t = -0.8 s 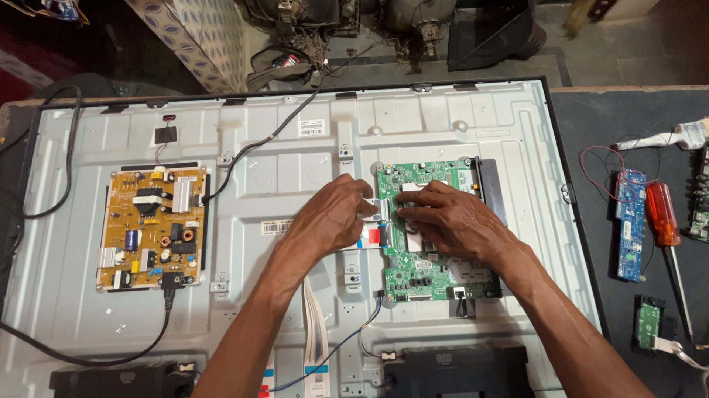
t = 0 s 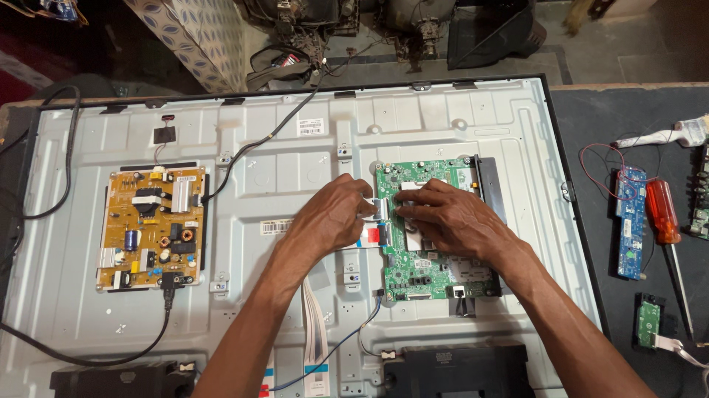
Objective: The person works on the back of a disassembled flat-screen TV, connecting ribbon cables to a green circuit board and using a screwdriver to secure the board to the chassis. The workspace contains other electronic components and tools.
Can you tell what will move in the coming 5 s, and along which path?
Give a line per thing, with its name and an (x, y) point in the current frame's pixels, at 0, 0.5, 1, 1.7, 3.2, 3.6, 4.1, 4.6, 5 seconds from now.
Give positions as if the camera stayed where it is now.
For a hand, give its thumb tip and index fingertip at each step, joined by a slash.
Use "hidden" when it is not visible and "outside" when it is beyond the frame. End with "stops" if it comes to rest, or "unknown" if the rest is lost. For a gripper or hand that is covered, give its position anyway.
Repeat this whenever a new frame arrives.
white ribbon cable with blue stripe: (372, 209) (372, 208) (371, 208) (372, 208) (369, 214) (344, 220) stops
thin blue speaker wire: (336, 348) (336, 348) (336, 348) (336, 348) (336, 348) (297, 383) (299, 352) (302, 347) (301, 355)
left hand: (352, 215)/(368, 210) (363, 216)/(371, 213) (370, 224)/(372, 207) (375, 225)/(375, 206) (372, 223)/(378, 202) (382, 288)/(385, 280) (402, 303)/(403, 299) (400, 301)/(389, 285) (392, 306)/(390, 292)
right hand: (416, 227)/(399, 213) (411, 230)/(397, 214) (410, 232)/(395, 215) (409, 232)/(394, 214) (397, 233)/(386, 212) (439, 274)/(429, 251) (406, 333)/(410, 310) (409, 313)/(414, 296) (406, 309)/(410, 297)

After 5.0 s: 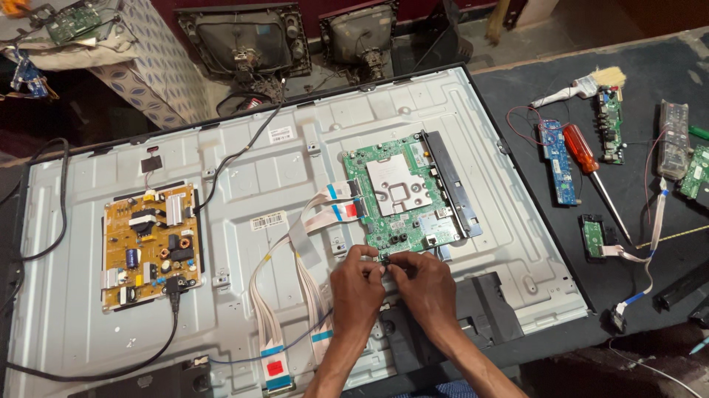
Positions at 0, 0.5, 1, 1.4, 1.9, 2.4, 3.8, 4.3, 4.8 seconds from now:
thin blue speaker wire: (307, 332) (306, 329) (306, 324) (305, 323) (304, 322) (304, 322) (323, 309) stops
black wiring harness cable: (244, 150) (244, 150) (244, 150) (244, 150) (244, 150) (244, 150) (251, 160) (270, 213) (277, 238)
left hand: (379, 266)/(374, 254) (384, 271)/(374, 255) (385, 269)/(367, 250) (383, 268)/(366, 250) (380, 268)/(364, 250) (379, 267)/(377, 255) (252, 160)/(258, 149) (339, 229)/(339, 224) (349, 258)/(340, 259)
right hand: (392, 266)/(393, 258) (391, 268)/(394, 259) (392, 264)/(403, 245) (391, 264)/(404, 241) (390, 262)/(406, 240) (392, 262)/(391, 252) (395, 275)/(389, 258) stops

